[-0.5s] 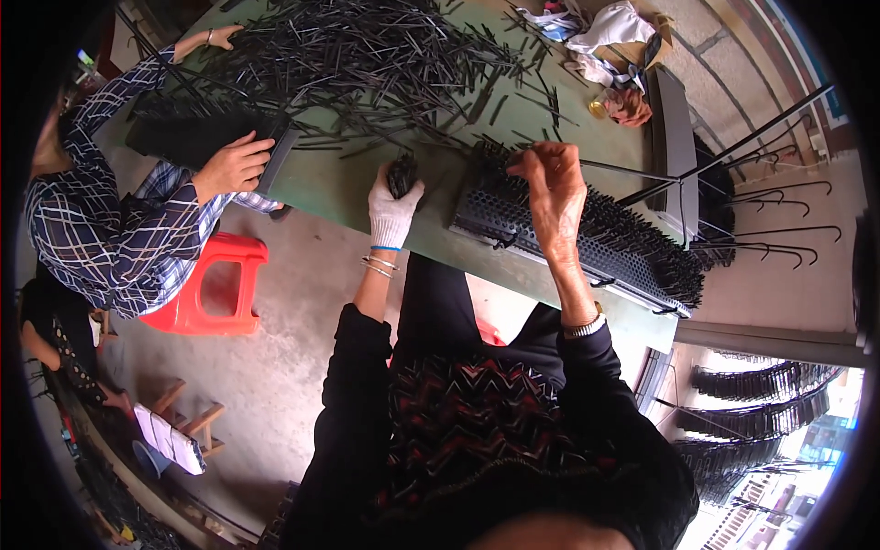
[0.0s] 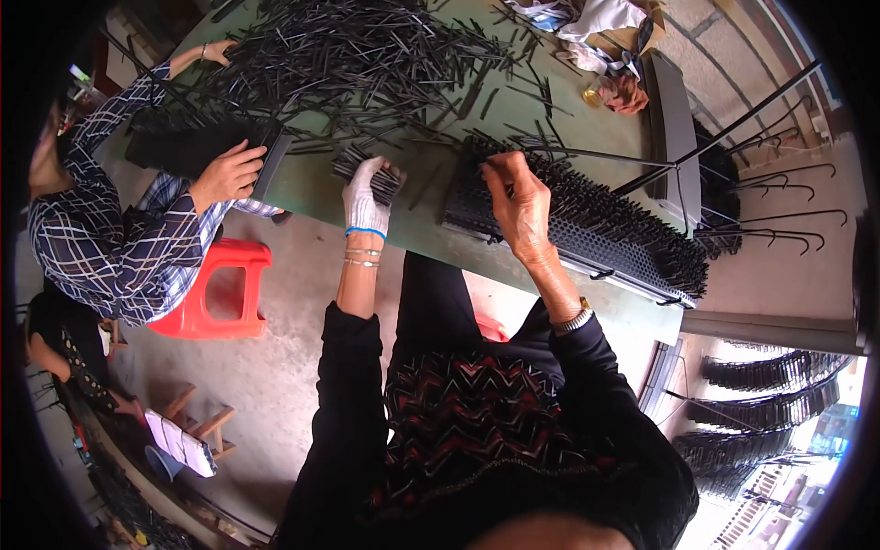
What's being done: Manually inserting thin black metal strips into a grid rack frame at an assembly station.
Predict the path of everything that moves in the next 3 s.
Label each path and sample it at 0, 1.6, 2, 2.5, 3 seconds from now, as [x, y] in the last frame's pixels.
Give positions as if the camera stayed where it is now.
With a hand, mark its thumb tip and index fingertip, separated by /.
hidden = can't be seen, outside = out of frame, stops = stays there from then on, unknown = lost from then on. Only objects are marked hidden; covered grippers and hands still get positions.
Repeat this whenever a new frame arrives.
bundle of thin black metal strips: [369, 175] [487, 268] [467, 267] [463, 270] [460, 272]
thin black metal strip: hidden [512, 226] [519, 193] [508, 184] hidden
left hand: [376, 156]/[378, 158] [507, 280]/[501, 275] [485, 269]/[489, 271] [478, 266]/[483, 253] [474, 267]/[479, 261]
right hand: [489, 169]/[496, 162] [522, 210]/[515, 207] [534, 171]/[527, 168] [517, 171]/[515, 161] [493, 179]/[492, 165]

